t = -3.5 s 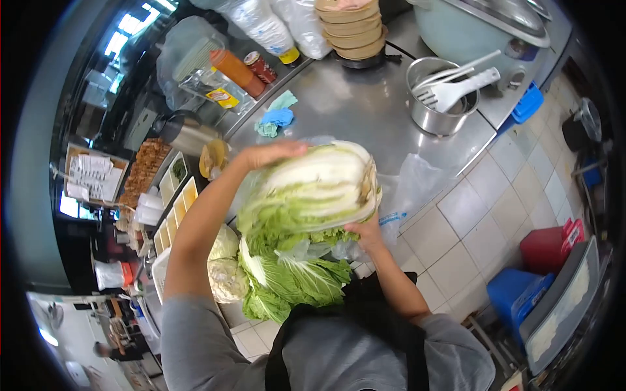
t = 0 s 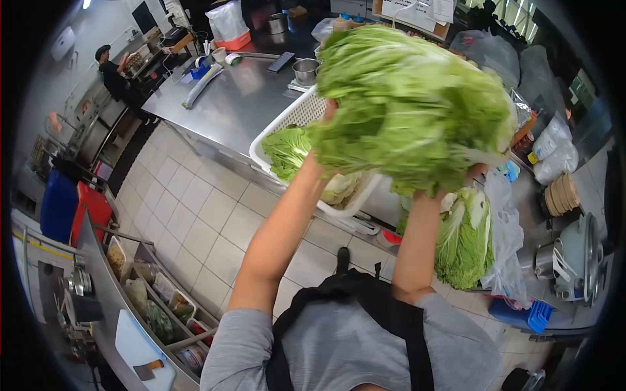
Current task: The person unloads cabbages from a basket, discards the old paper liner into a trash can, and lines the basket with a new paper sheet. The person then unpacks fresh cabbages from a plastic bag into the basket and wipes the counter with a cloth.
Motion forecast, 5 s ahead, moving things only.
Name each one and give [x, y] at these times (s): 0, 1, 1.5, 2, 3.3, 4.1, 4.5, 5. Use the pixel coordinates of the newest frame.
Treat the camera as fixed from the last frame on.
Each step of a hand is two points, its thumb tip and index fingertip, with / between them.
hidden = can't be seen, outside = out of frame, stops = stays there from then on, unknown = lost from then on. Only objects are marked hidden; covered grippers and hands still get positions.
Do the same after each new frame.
pale green napa cabbage: [411, 108] [339, 109] [342, 107] [351, 125] [346, 125] [342, 123] stops
round white cabbage with brown marks: [435, 187] [435, 187] [435, 187] [429, 181] [413, 187] [434, 197] [413, 106] [378, 97]
left hand: [330, 98]/[367, 96] [316, 96]/[325, 100] [294, 89]/[298, 102] [382, 100]/[370, 101] [365, 111]/[361, 102] [363, 111]/[359, 102] stops
right hand: [483, 167]/[465, 130] [385, 129]/[370, 135] [373, 138]/[373, 147] [418, 187]/[446, 158] [409, 183]/[434, 168] [454, 199]/[447, 192] [442, 107]/[422, 97] [390, 85]/[395, 94]

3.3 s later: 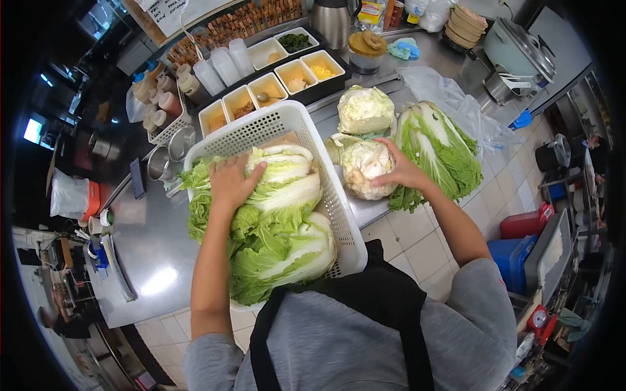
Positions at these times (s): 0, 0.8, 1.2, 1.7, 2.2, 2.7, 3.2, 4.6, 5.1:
pale green napa cabbage: [259, 191] [254, 193] [255, 196] [255, 193] [256, 195] [253, 196] [247, 200] [254, 195] [254, 195]
round white cabbage with brown marks: [369, 169] [388, 150] [298, 104] [252, 128] [262, 122] stops
pale green cut round cabbage: [366, 109] [366, 109] [366, 109] [366, 109] [367, 107] [361, 64] [182, 141] [203, 154] [203, 154]
loose cabbage leaf scraps: [338, 147] [338, 147] [338, 147] [338, 147] [338, 147] [338, 147] [338, 147] [359, 123] [481, 81]
left hand: [263, 165]/[245, 154] [261, 167]/[243, 156] [262, 174]/[242, 164] [263, 174]/[245, 165] [263, 174]/[242, 167] [262, 176]/[227, 156] [262, 176]/[234, 171] [212, 260]/[208, 255] [212, 308]/[207, 301]
right hand: [375, 184]/[375, 138] [416, 145]/[396, 137] [344, 85]/[303, 87] [257, 112]/[265, 107] [378, 119]/[361, 85] [372, 74]/[375, 45] [177, 152]/[171, 108] [362, 101]/[356, 101] [500, 71]/[493, 64]

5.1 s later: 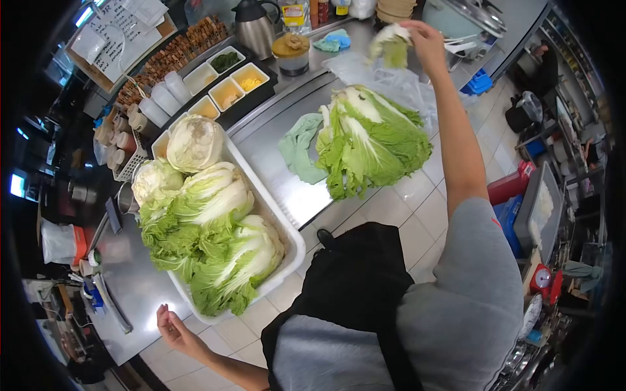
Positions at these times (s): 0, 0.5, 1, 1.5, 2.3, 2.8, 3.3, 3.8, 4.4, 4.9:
large leafy green napa cabbage: [370, 140] [370, 140] [376, 134] [376, 135] [332, 134] [172, 234] [201, 249] [210, 248] stops
loose cabbage leaf scraps: [390, 45] [412, 92] stops
light green wiping cloth: [301, 147] [301, 147] [301, 147] [301, 147] [301, 147] [301, 147] [301, 147] [304, 144] [312, 148] [290, 134]
left hand: [170, 315]/[166, 309] [322, 230]/[302, 209] [360, 129]/[339, 145] [373, 122]/[336, 136] [346, 168]/[324, 145] [196, 255]/[191, 224] [241, 331]/[225, 328] [229, 346]/[219, 343] [335, 278]/[330, 274] [330, 297]/[325, 295]
right hand: [411, 29]/[402, 24] [426, 67]/[424, 58] [404, 121]/[406, 120] [402, 121]/[402, 125] [408, 139]/[397, 94] [212, 301]/[193, 312] [256, 301]/[227, 311] [291, 149]/[293, 137] [332, 125]/[327, 119] [294, 128]/[285, 123]

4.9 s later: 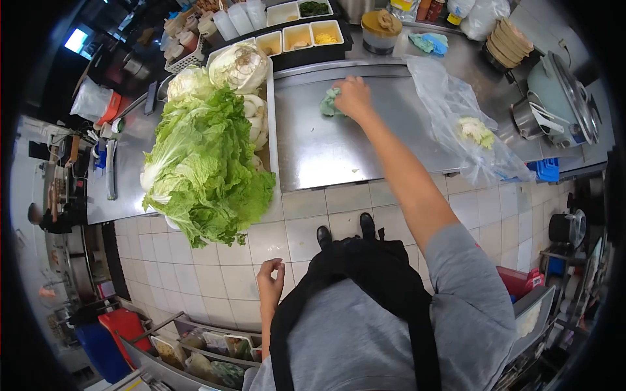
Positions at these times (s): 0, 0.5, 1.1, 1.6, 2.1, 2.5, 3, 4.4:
light green wiping cloth: [334, 102] [303, 153] [430, 140] [400, 143] [371, 169] [412, 176] [479, 221] [381, 132]
clear plastic bag: [460, 119] [460, 119] [460, 119] [460, 119] [460, 119] [460, 119] [477, 136] [434, 115]
left hand: [282, 265]/[279, 261] [322, 194]/[340, 195] [397, 173]/[414, 178] [373, 171]/[394, 178] [367, 175]/[385, 175] [379, 187]/[395, 190] [485, 113]/[487, 101] [160, 149]/[170, 146]
right hand: [340, 98]/[334, 89] [294, 184]/[291, 183] [442, 143]/[438, 138] [401, 159]/[401, 143] [378, 172]/[376, 160] [418, 182]/[419, 167] [486, 218]/[484, 221] [275, 123]/[281, 122]

